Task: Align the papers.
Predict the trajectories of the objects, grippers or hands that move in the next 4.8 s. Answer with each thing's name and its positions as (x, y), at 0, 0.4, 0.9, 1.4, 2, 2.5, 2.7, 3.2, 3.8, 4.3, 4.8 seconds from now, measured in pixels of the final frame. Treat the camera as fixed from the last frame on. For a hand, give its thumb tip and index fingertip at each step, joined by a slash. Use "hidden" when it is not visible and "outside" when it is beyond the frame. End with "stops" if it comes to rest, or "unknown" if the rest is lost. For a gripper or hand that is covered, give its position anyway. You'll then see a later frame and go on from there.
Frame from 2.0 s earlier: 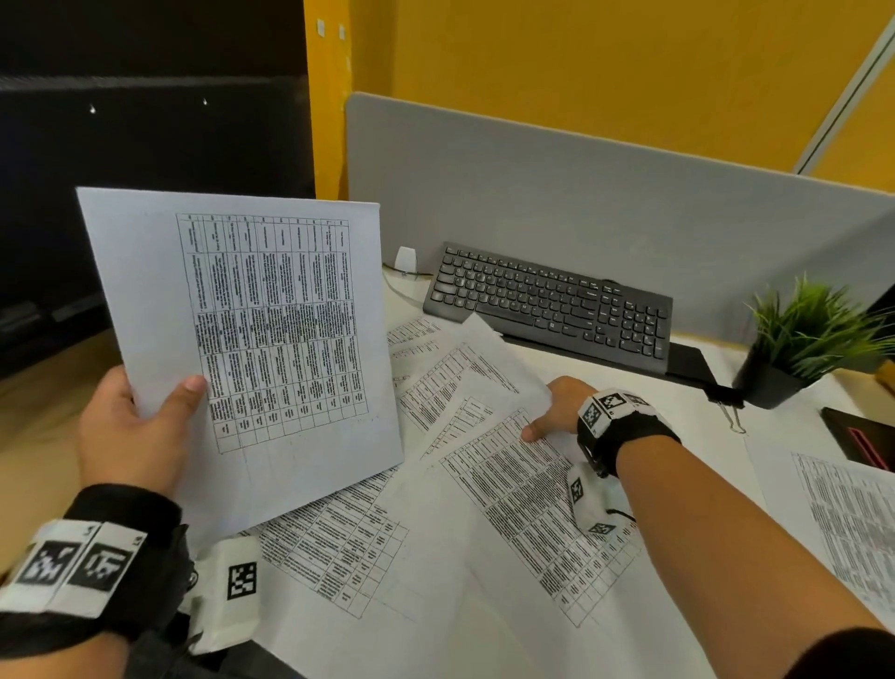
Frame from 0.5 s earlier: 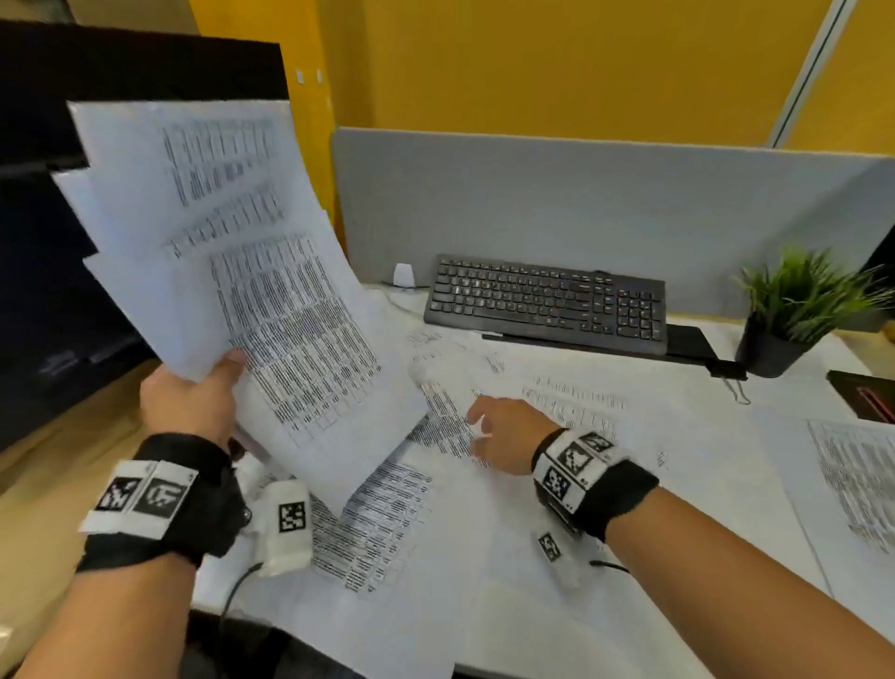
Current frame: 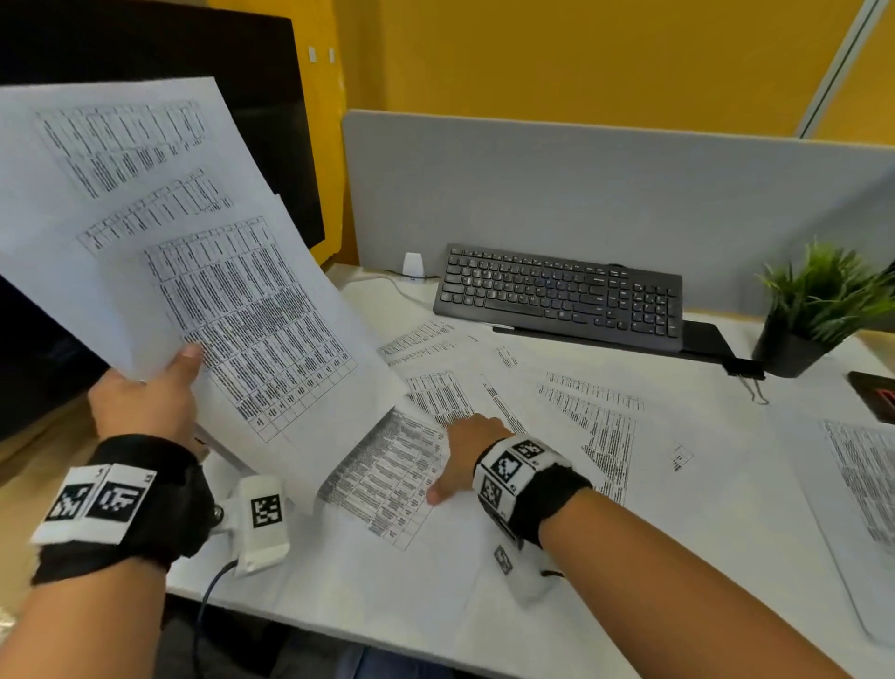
stack of printed papers: (224, 308) (243, 320) (246, 330) (366, 372) (494, 406) (513, 250) (529, 269) (524, 303) (509, 320) (506, 341) (573, 300)
printed paper sheet: (392, 490) (411, 475) (432, 440) (608, 184) hidden hidden hidden hidden hidden hidden hidden
left hand: (199, 337)/(173, 332) (219, 350)/(192, 341) (210, 359)/(187, 350) (330, 383)/(311, 370) (435, 371)/(435, 387) (445, 324)/(436, 316) (481, 297)/(440, 327) (463, 317)/(416, 267) (457, 291)/(409, 256) (439, 329)/(426, 307) (405, 326)/(385, 288)
right hand: (421, 501)/(453, 452) (459, 434)/(481, 408) (482, 433)/(510, 395) (572, 250)/(578, 198) (550, 417)/(554, 391) (624, 322)/(671, 267) (608, 311)/(677, 260) (574, 324)/(662, 282) (574, 304)/(620, 271) (569, 364)/(596, 334) (697, 355)/(701, 324)

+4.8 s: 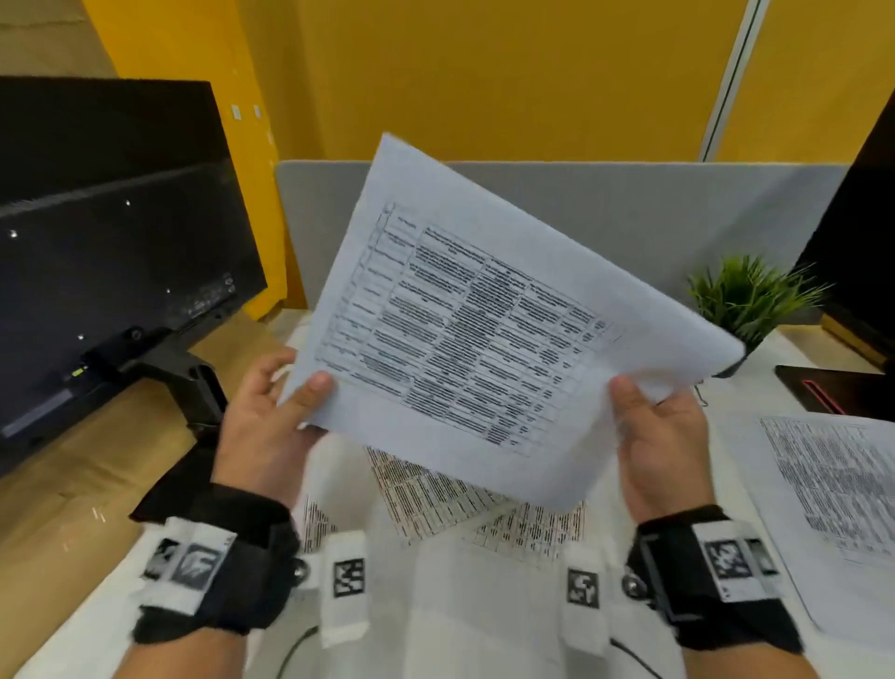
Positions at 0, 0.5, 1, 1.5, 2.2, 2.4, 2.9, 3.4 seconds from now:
stack of printed papers: (496, 336) (475, 421) (505, 408) (478, 403) (225, 431) (196, 443) (221, 453) (406, 417)
printed paper sheet: (441, 504) (441, 504) (441, 504) (432, 485) (427, 476) (436, 472) (459, 395) hidden
left hand: (331, 380)/(310, 342) (355, 401)/(350, 371) (416, 365)/(415, 346) (410, 397)/(379, 366) (175, 435)/(167, 443) (146, 454)/(140, 465) (147, 466)/(133, 451) (318, 452)/(319, 433)
right hand: (618, 377)/(621, 345) (603, 397)/(611, 365) (520, 366)/(520, 291) (555, 393)/(568, 367) (462, 473)/(494, 403) (474, 465)/(499, 402) (513, 368)/(518, 357) (483, 408)/(485, 401)

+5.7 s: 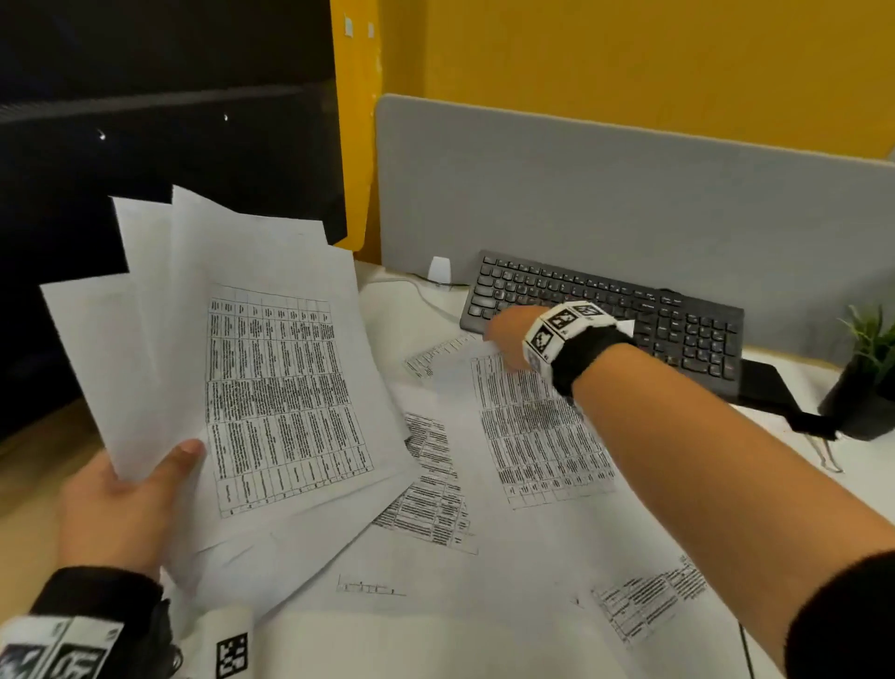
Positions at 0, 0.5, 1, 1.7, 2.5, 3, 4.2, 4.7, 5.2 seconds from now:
stack of printed papers: (252, 399) (298, 417) (228, 378) (257, 342) (283, 368) (533, 390) (572, 395) (621, 286) (615, 352)
printed paper sheet: (543, 441) (676, 427) (528, 486) (572, 513) (617, 482) (618, 389) hidden hidden hidden
left hand: (200, 432)/(191, 426) (230, 444)/(216, 434) (177, 415)/(149, 409) (210, 383)/(195, 372) (227, 402)/(212, 384) (451, 404)/(440, 416) (490, 418)/(470, 377) (500, 357)/(483, 322) (544, 388)/(506, 331)
right hand: (507, 357)/(500, 347) (672, 333)/(669, 323) (455, 436)/(435, 441) (513, 445)/(475, 437) (574, 399)/(563, 390) (609, 257)/(611, 238) (697, 451)/(717, 369) (768, 313)/outside (714, 382)/outside

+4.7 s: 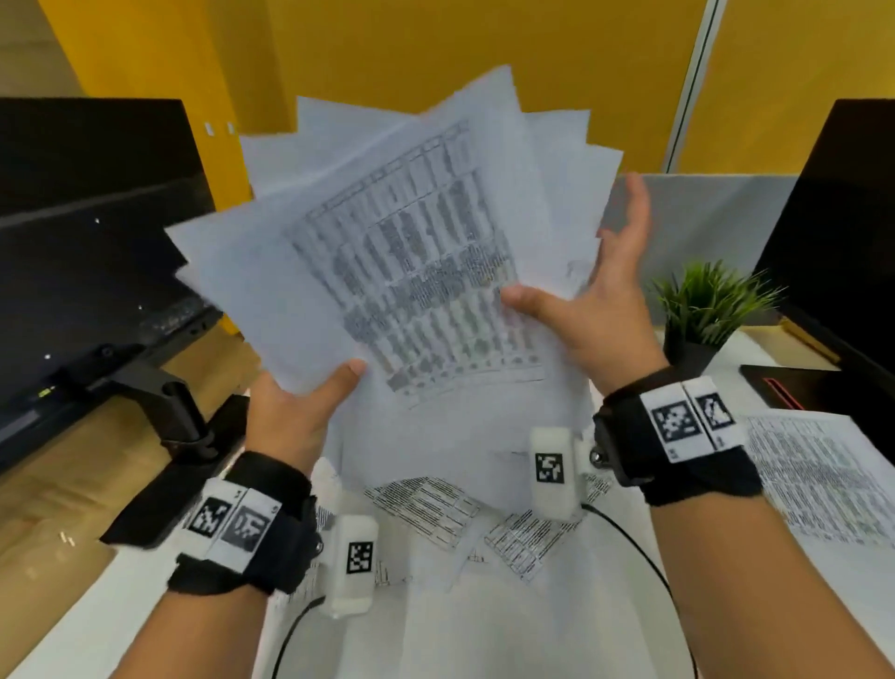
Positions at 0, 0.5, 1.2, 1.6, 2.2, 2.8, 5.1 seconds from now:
stack of printed papers: (420, 294) (435, 343) (441, 398) (438, 399) (455, 336) (454, 398) (201, 439)
printed paper sheet: (427, 511) (427, 511) (427, 511) (427, 511) (427, 511) (427, 511) (398, 465)
left hand: (355, 366)/(331, 341) (389, 381)/(354, 345) (413, 420)/(383, 382) (414, 409)/(384, 377) (329, 386)/(321, 353) (362, 395)/(347, 364) (119, 445)/(106, 447)
right hand: (511, 293)/(627, 185) (507, 349)/(604, 267) (485, 396)/(529, 340) (485, 395)/(521, 358) (566, 367)/(582, 327) (557, 382)/(576, 354) (422, 437)/(461, 398)

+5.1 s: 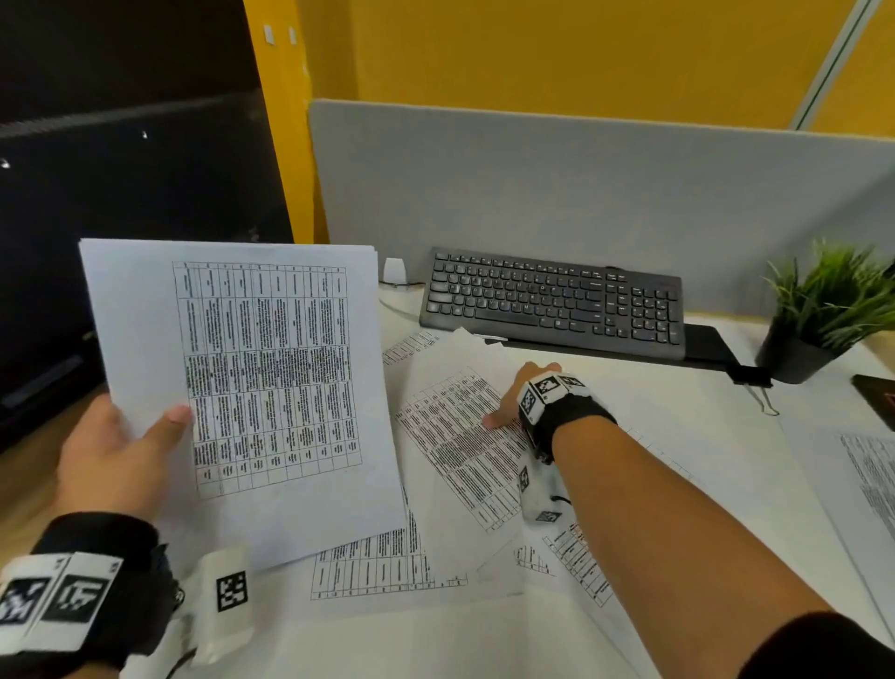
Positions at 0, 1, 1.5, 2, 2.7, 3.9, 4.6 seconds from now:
stack of printed papers: (252, 399) (346, 422) (423, 434) (289, 422) (252, 427) (245, 425) (397, 381)
printed paper sheet: (464, 451) (468, 393) hidden hidden hidden hidden hidden
printed paper sheet: (580, 560) (580, 560) (580, 560) (586, 506) (567, 573) hidden hidden
printed paper sheet: (408, 350) (408, 350) (408, 350) (408, 350) (408, 350) (545, 467) (502, 414)
left hand: (168, 401)/(152, 398) (310, 405)/(304, 398) (382, 454)/(372, 418) (265, 414)/(233, 399) (217, 424)/(162, 395) (197, 430)/(142, 403) (362, 379)/(328, 339)
right hand: (487, 420)/(529, 379) (488, 354)/(489, 325) (499, 382)/(515, 349) (625, 444)/(657, 393) (524, 438)/(496, 417) (456, 392)/(450, 362) (496, 220)/(500, 219)

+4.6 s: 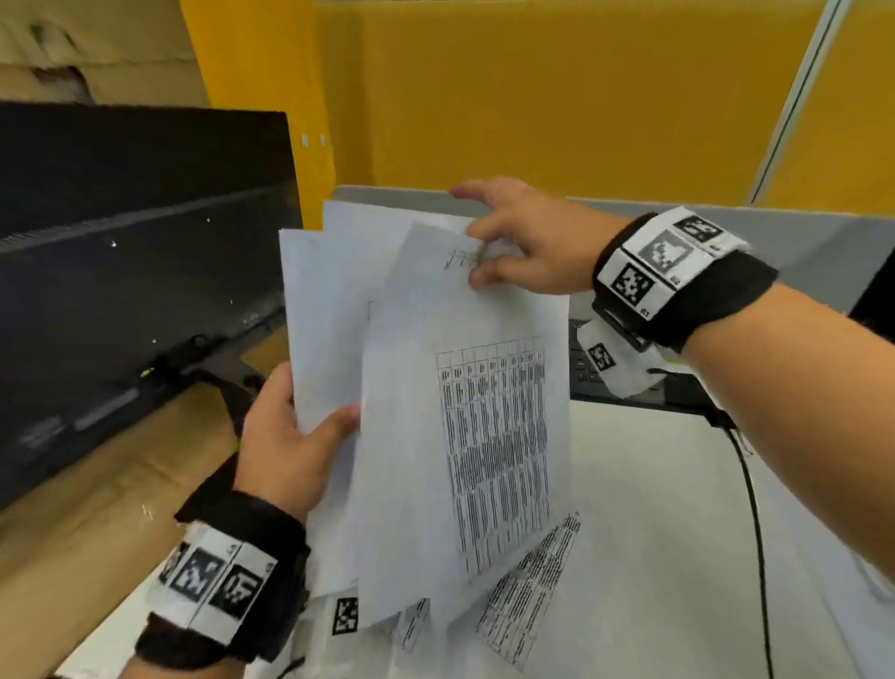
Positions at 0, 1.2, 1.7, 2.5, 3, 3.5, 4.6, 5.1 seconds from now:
stack of printed papers: (392, 406) hidden hidden (244, 454) (278, 444) (347, 428) (549, 397) (574, 409)
printed paper sheet: hidden (403, 556) (389, 574) (451, 560) (459, 557) (596, 466) hidden hidden
right hand: (469, 282)/(473, 281) (416, 482)/(427, 408) (456, 443)/(471, 438) (523, 451)/(528, 442) (519, 482)/(557, 472) (596, 338)/(593, 340) (645, 378)/(665, 348) (660, 401)/(686, 377)

